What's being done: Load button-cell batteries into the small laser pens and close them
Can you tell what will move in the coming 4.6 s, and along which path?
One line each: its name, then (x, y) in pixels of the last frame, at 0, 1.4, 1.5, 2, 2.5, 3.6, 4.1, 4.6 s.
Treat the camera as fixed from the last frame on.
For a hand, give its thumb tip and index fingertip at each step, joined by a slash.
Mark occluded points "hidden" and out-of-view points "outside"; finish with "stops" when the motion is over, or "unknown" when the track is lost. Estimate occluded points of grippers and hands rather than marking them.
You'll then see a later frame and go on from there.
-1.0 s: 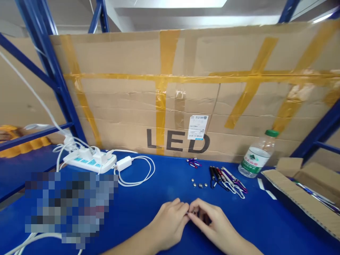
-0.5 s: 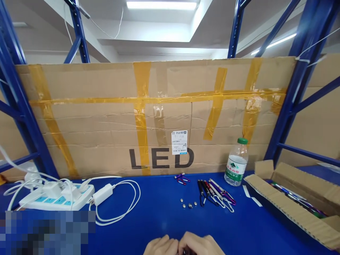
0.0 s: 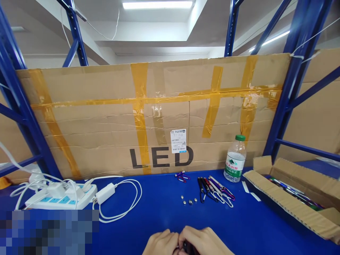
left hand: (177, 241)/(173, 247) (177, 244)/(182, 245) (177, 244)/(181, 243) (177, 242)/(181, 242) (177, 242)/(181, 242) (177, 239)/(183, 240) (177, 241)/(183, 243) (178, 239)/(182, 237)
right hand: (179, 251)/(183, 250) (185, 241)/(180, 238) (186, 238)/(181, 234) (186, 233)/(181, 234) (187, 234)/(180, 236) (189, 234)/(181, 240) (190, 234)/(183, 242) (190, 234)/(184, 242)

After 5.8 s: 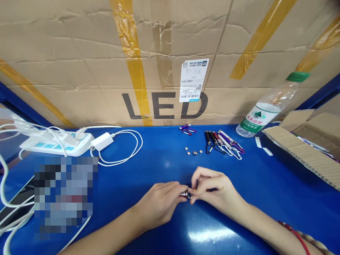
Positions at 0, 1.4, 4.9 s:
small metal end cap: (189, 195) (187, 188) hidden
left hand: (184, 196)/(188, 195) (184, 192)/(189, 185) (186, 194)/(185, 189)
right hand: (189, 191)/(192, 202) (185, 188)/(193, 190) unknown

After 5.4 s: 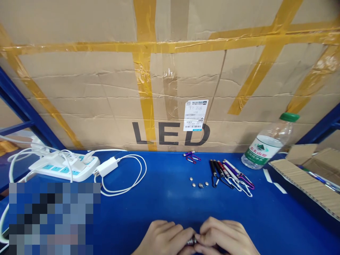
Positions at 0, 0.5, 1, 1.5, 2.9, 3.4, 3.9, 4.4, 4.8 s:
small dark red laser pen: (190, 242) (189, 240) (187, 230) (188, 227) (186, 225) (188, 232) stops
small metal end cap: hidden (194, 239) (191, 229) (193, 227) (198, 213) (201, 186) (197, 189) stops
small metal end cap: (201, 186) (201, 186) (201, 186) (201, 186) (201, 186) (202, 190) (204, 194) (206, 199) (195, 215)
left hand: (195, 243)/(191, 235) (193, 243)/(192, 234) (187, 230)/(191, 225) (186, 229)/(193, 226) (188, 228)/(190, 224) (191, 234)/(194, 230) (191, 234)/(194, 229) (191, 236)/(194, 228) (190, 236)/(191, 229)

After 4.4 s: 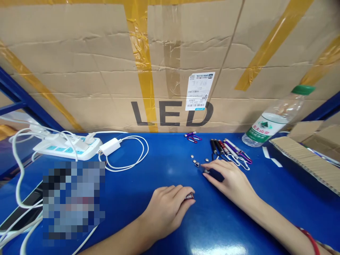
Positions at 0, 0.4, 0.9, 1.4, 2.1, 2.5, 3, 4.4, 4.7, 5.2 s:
small dark red laser pen: (189, 196) (188, 197) (189, 197) (189, 197) (190, 197) (189, 195) (186, 192) (176, 180) (171, 176) (185, 190)
small metal end cap: (206, 171) (195, 184) (201, 183) (202, 182) (197, 186) (197, 188) (181, 181) (181, 181) (181, 181) (186, 186)
left hand: (192, 199)/(194, 194) (191, 200)/(191, 195) (191, 200)/(193, 194) (191, 199)/(195, 194) (191, 200)/(194, 196) (192, 198)/(194, 194) (188, 192)/(190, 188) (177, 178)/(181, 185) (174, 175)/(180, 180) (186, 192)/(190, 193)
right hand: (206, 171)/(202, 168) (198, 186)/(190, 181) (195, 187)/(193, 181) (197, 186)/(195, 180) (197, 188)/(188, 182) (200, 189)/(188, 179) (201, 182)/(193, 177) (193, 202)/(185, 182) (193, 202)/(184, 182) (193, 195)/(189, 189)

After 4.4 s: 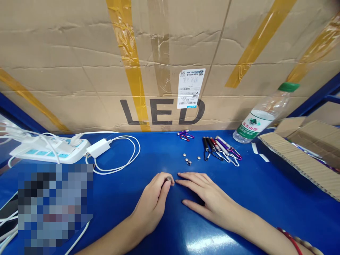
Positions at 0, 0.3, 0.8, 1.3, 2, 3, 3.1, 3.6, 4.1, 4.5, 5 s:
small dark red laser pen: (167, 181) (162, 177) (175, 191) (173, 189) (171, 187) (171, 188) (170, 187) (171, 188) (175, 187) (179, 190) (181, 194)
small metal end cap: (170, 182) (170, 182) (176, 187) (181, 192) (180, 197) (185, 196) (185, 197) (188, 191) (185, 186) (184, 189) (185, 194)
left hand: (167, 179)/(172, 185) (165, 176)/(171, 180) (176, 193)/(181, 193) (175, 190)/(180, 186) (172, 189)/(176, 183) (171, 188)/(176, 186) (172, 189)/(176, 185) (175, 190)/(178, 180) (174, 188)/(180, 184) (179, 192)/(185, 184) (179, 196)/(187, 181)
right hand: (184, 202)/(176, 182) (184, 201)/(176, 182) (184, 195)/(180, 189) (188, 192)/(186, 194) (183, 205)/(173, 193) (183, 201)/(182, 196) (182, 202)/(184, 198) (183, 197)/(189, 195) (190, 187)/(181, 183) (188, 192)/(184, 189) (189, 193)/(188, 202)

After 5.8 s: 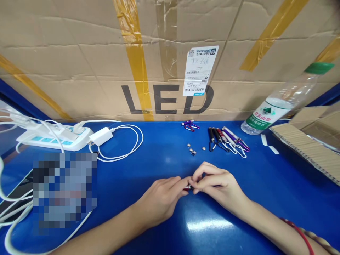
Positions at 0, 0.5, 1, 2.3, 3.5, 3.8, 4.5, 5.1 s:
left hand: (186, 191)/(192, 186) (186, 193)/(188, 191) (188, 189)/(193, 179) (186, 188)/(192, 185) (185, 191)/(185, 194) (185, 188)/(188, 183) (187, 188)/(194, 177) (187, 192)/(191, 188)
right hand: (192, 185)/(193, 194) (191, 187)/(193, 197) (188, 187)/(198, 191) (197, 187)/(192, 188) (191, 188)/(195, 199) (186, 187)/(198, 196) (187, 186)/(197, 190) (186, 189)/(198, 184)

